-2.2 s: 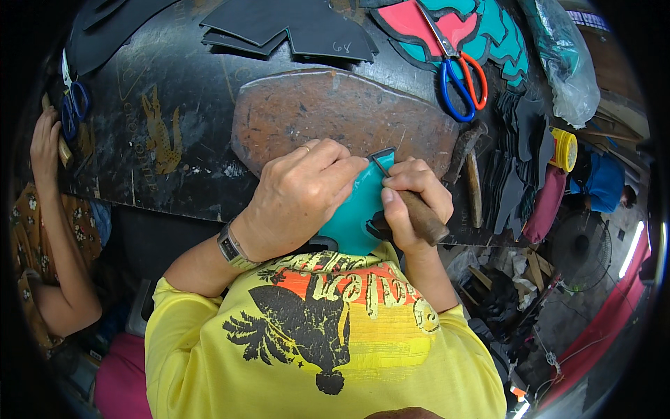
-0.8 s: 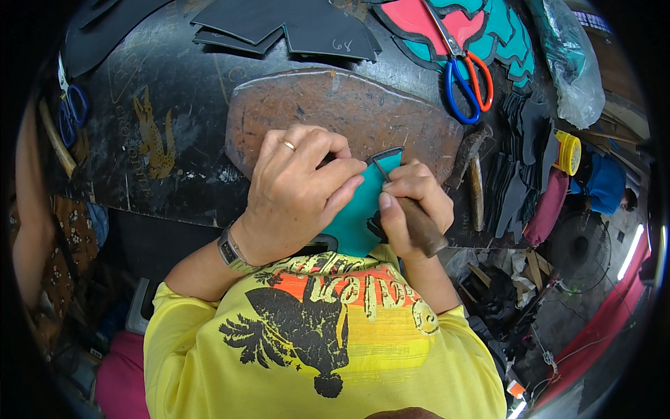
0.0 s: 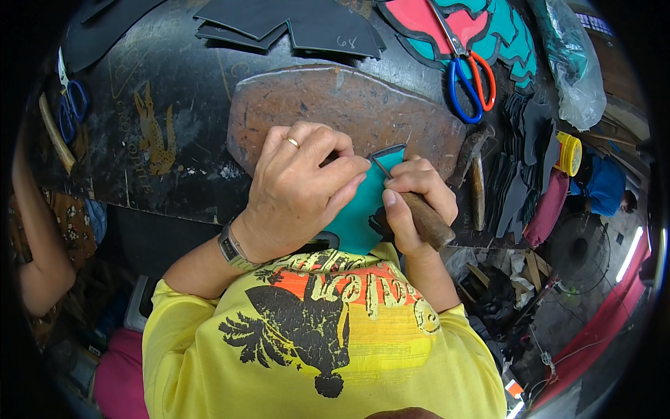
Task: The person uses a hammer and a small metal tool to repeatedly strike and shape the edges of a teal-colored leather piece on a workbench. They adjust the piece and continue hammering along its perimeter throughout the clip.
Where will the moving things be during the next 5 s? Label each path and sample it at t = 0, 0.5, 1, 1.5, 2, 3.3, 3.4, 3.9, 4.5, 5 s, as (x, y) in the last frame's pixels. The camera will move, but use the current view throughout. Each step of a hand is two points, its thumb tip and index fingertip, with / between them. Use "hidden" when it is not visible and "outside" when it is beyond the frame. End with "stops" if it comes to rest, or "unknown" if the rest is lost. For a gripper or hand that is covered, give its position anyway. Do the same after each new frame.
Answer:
teal and black leather piece: (363, 203) (350, 197) (355, 193) (355, 193) (355, 195) (353, 194) (354, 194) (354, 196) (343, 193) (335, 197)
wooden-handled awl: (418, 209) (411, 212) (405, 219) (414, 217) (412, 225) (405, 223) (410, 223) (415, 221) (403, 219) (400, 207)
left hand: (352, 179)/(355, 168) (358, 161)/(360, 146) (351, 167)/(359, 155) (353, 171)/(359, 160) (353, 171)/(359, 159) (353, 171)/(356, 160) (353, 172)/(356, 162) (355, 174)/(357, 165) (322, 188)/(317, 147) (313, 198)/(307, 161)

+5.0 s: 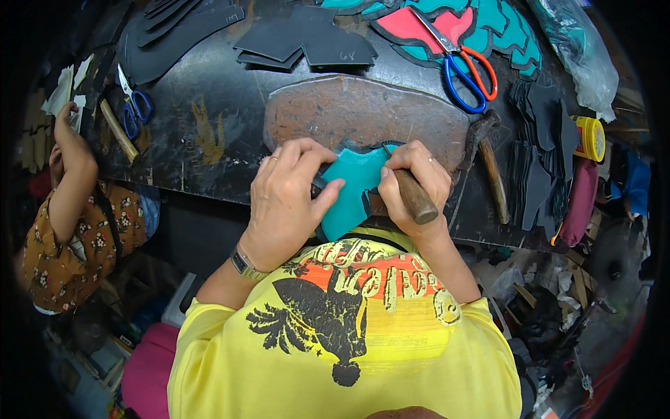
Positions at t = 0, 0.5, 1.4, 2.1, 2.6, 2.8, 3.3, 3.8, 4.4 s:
teal and black leather piece: (353, 183) (347, 185) (359, 177) (366, 183) stops
wooden-handled awl: (410, 191) (410, 187) (418, 191) (426, 191) (428, 192) (426, 192) (429, 191) (424, 191) (422, 193)
left hand: (337, 188)/(328, 154) (331, 226)/(317, 161) (355, 177)/(367, 146) (358, 182)/(376, 153) (359, 182)/(375, 154) (359, 182)/(374, 154) stops

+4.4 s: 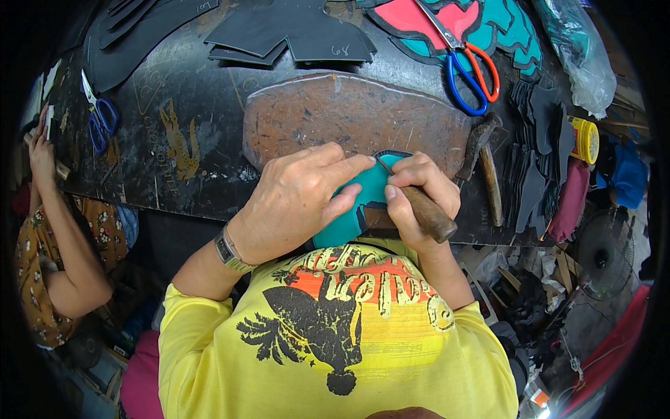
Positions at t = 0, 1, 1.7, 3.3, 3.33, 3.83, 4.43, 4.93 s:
wooden-handled awl: (421, 205) (418, 206) (423, 206) (461, 250) (464, 256) (444, 238) (448, 250) (454, 259)
wooden-handled hammer: (489, 168) (489, 168) (489, 168) (446, 186) (452, 188) (430, 185) (431, 191) (447, 196)
left hand: (351, 192)/(364, 162) (349, 192)/(359, 167) (349, 187)/(359, 170) (365, 174)/(367, 159) (366, 173)/(366, 159) (358, 187)/(359, 178) stops
right hand: (386, 189)/(393, 183) (382, 192)/(390, 186) (386, 197)/(393, 189) (431, 214)/(447, 187) (434, 214)/(452, 187) (418, 212)/(432, 181) (422, 220)/(438, 192) (422, 222)/(435, 197)

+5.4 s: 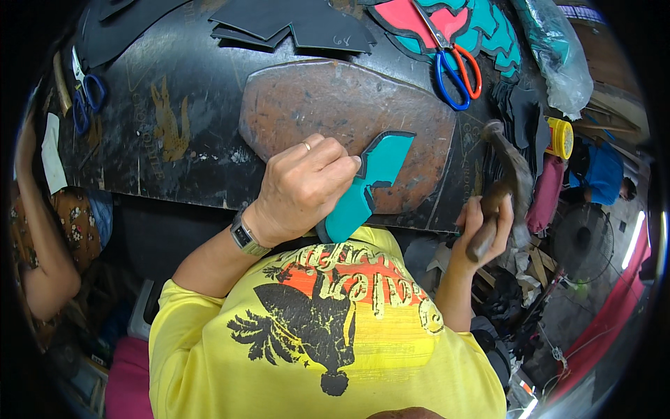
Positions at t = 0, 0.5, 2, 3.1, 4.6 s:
teal and black leather piece: (365, 183) (362, 184) (343, 201) (336, 201) (335, 200)
wooden-handled awl: (483, 238) (406, 206) (367, 231) (357, 243) (356, 233)
wooden-handled hammer: (505, 183) (467, 169) stops
left hand: (343, 172)/(353, 164) (344, 175)/(351, 168) (322, 179)/(328, 165) (306, 192)/(322, 180) (303, 180)/(312, 165)
right hand: (472, 200)/(496, 184) (381, 183)/(389, 181) (351, 235)/(358, 224) (345, 238)/(351, 231) (347, 239)/(348, 229)

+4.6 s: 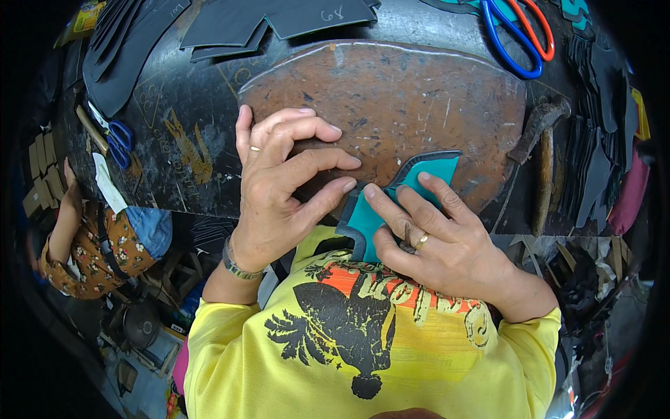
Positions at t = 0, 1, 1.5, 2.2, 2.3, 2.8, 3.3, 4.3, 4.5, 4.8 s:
teal and black leather piece: (380, 204) (381, 216) (394, 195) (381, 88) (383, 88) (379, 87) (379, 88) (379, 88) (387, 92) (380, 90)
wooden-handled awl: (405, 241) (406, 237) (578, 210) (572, 259) (528, 256) (497, 264) (508, 212) (512, 192) (557, 168) (540, 166)
wooden-handled hammer: (546, 157) (546, 157) (546, 157) (591, 170) (531, 170) (484, 180) (492, 148) (509, 138) (552, 117) (541, 133)
left hand: (342, 183)/(347, 168) (364, 193)/(363, 125) (361, 181)/(347, 160) (388, 155)/(387, 142) (373, 141)/(372, 124) (370, 128)/(366, 113) (376, 130)/(368, 111) (372, 127)/(364, 110) (363, 129)/(356, 107) (298, 97)/(284, 55)
right hand: (396, 246)/(394, 238) (410, 244)/(399, 227) (546, 172)/(554, 157) (550, 193)/(579, 163) (498, 188)/(529, 147) (455, 201)/(466, 161) (478, 171)/(496, 146) (502, 156)/(521, 135) (537, 143)/(554, 128) (516, 136)/(541, 115)

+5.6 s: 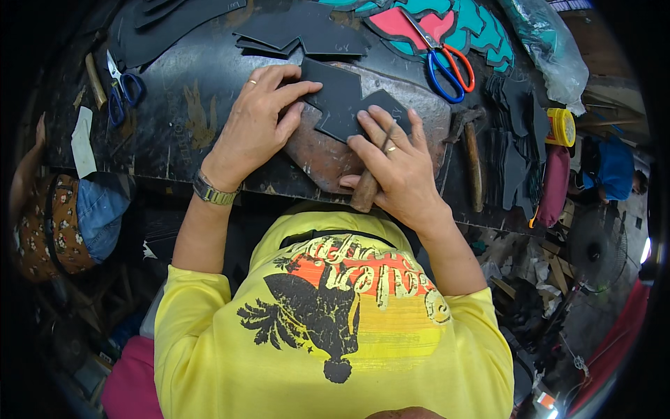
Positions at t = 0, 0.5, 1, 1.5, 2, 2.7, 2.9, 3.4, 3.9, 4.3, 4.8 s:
teal and black leather piece: (343, 103) (344, 100) (352, 100) (351, 97) (352, 100) (352, 108) (371, 127) (365, 161) (372, 159) (370, 163) (371, 168)
wooden-handled awl: (372, 176) (364, 172) (340, 172) (343, 174) (343, 162) (419, 211) (483, 199) (432, 186) (423, 186) (415, 180) (408, 188)
left hand: (295, 105)/(312, 85) (299, 102)/(315, 84) (290, 88)/(311, 72) (291, 91)/(313, 73) (293, 92)/(314, 75) (294, 93)/(313, 76) (320, 107)/(329, 92) (343, 132)/(337, 121) (358, 149)/(356, 129) (356, 158)/(355, 135) (360, 160)/(365, 138)
right hand: (345, 178)/(353, 139) (344, 176)/(348, 136) (307, 193)/(300, 140) (306, 180)/(308, 131) (314, 167)/(317, 122) (369, 222)/(369, 171) (467, 199)/(441, 151) (393, 166)/(394, 151) (385, 180)/(390, 150) (384, 164)/(393, 156) (380, 168)/(388, 161)

